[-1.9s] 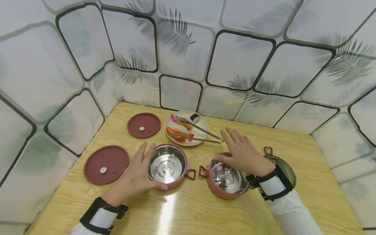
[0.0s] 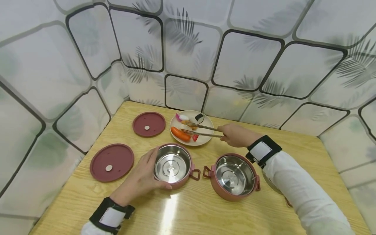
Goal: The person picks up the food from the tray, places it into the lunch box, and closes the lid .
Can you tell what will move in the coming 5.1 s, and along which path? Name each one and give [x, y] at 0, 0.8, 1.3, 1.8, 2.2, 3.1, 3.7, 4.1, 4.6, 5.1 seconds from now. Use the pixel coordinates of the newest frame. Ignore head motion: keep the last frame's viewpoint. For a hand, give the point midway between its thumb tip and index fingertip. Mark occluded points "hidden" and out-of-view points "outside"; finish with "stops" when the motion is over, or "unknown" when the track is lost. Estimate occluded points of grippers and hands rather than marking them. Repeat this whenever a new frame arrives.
metal tongs: [207, 131] [211, 130] [208, 138] [197, 161] [192, 166] [200, 149] [212, 118] [213, 122] stops
shrimp sushi with red tail: [189, 133] [190, 131] [184, 138] [171, 167] [169, 173] stops
right hand: [219, 137] [223, 138] [223, 147] [214, 166] [209, 171] [213, 154] [223, 130] [223, 134] [225, 135] [227, 135]

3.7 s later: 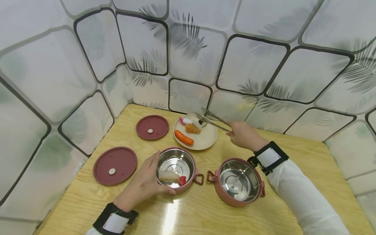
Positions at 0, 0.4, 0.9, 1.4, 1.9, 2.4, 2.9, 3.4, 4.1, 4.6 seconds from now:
metal tongs: [216, 121] [217, 126] [219, 127] [218, 127] [206, 150] [198, 162] [188, 165] [192, 162] [200, 142] [202, 143]
rice ball with black seaweed: [202, 122] [202, 122] [205, 122] [200, 121] [178, 149] [175, 163] [171, 164] stops
right hand: [227, 134] [227, 138] [229, 138] [231, 139] [220, 156] [214, 166] [204, 172] [203, 165] [211, 149] [211, 150]

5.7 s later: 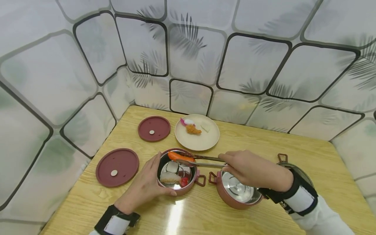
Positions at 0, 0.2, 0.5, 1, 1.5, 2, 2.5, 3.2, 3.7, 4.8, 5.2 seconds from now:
metal tongs: [207, 161] [205, 163] [204, 164] [205, 165] [206, 167] [206, 165] [211, 162] [210, 133] [210, 135] [235, 142] [250, 154]
fried chicken piece: [193, 130] [193, 130] [193, 130] [193, 130] [193, 130] [193, 130] [193, 130] [193, 130] [193, 131] [209, 130] [219, 139]
right hand: [219, 163] [218, 167] [216, 169] [216, 169] [216, 175] [219, 171] [218, 164] [220, 138] [220, 141] [249, 149] [265, 163]

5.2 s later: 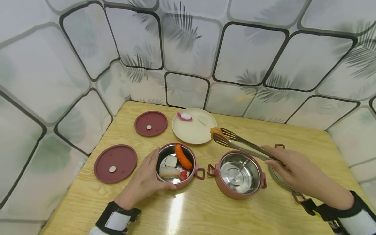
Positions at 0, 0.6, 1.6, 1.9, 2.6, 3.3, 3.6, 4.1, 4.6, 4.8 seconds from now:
metal tongs: [248, 146] [270, 185] [204, 170] [192, 161] [183, 158] [181, 155] [184, 152] [176, 162] [179, 155] [180, 152]
fried chicken piece: [217, 133] [235, 173] [234, 182] stops
right hand: [262, 155] [285, 191] [221, 172] [204, 163] [198, 161] [197, 159] [196, 157] [189, 159] [191, 157] [191, 155]

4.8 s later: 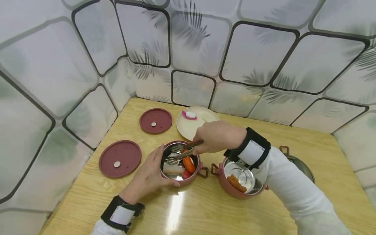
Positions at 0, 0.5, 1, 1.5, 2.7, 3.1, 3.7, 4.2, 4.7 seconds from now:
metal tongs: [186, 150] [191, 150] [203, 147] [201, 156] [223, 121] [222, 123] [235, 120] [268, 137] [278, 175]
pale cream food slice: [207, 118] [207, 118] [207, 118] [207, 118] [207, 118] [211, 119] [217, 113] [237, 123] [244, 166]
left hand: [171, 162] [171, 162] [171, 162] [171, 162] [234, 174] stops
right hand: [196, 154] [201, 156] [211, 152] [212, 162] [235, 131] [231, 131] [244, 131] [280, 145] [293, 181]

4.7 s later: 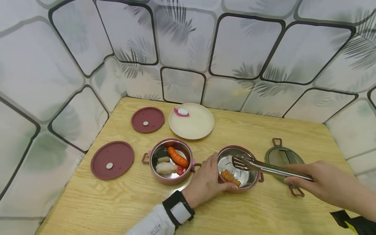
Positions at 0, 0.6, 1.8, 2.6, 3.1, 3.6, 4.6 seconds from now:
metal tongs: [269, 168] [265, 177] [212, 112] [198, 114] [225, 110] [266, 145] [261, 167]
pale cream food slice: [235, 161] [242, 171] stops
pink and white sushi: [182, 112] [182, 112] [182, 112] [183, 113] [201, 104] [231, 137] [237, 160]
right hand: [283, 173] [277, 182] [222, 115] [206, 115] [235, 116] [281, 152] [274, 183]

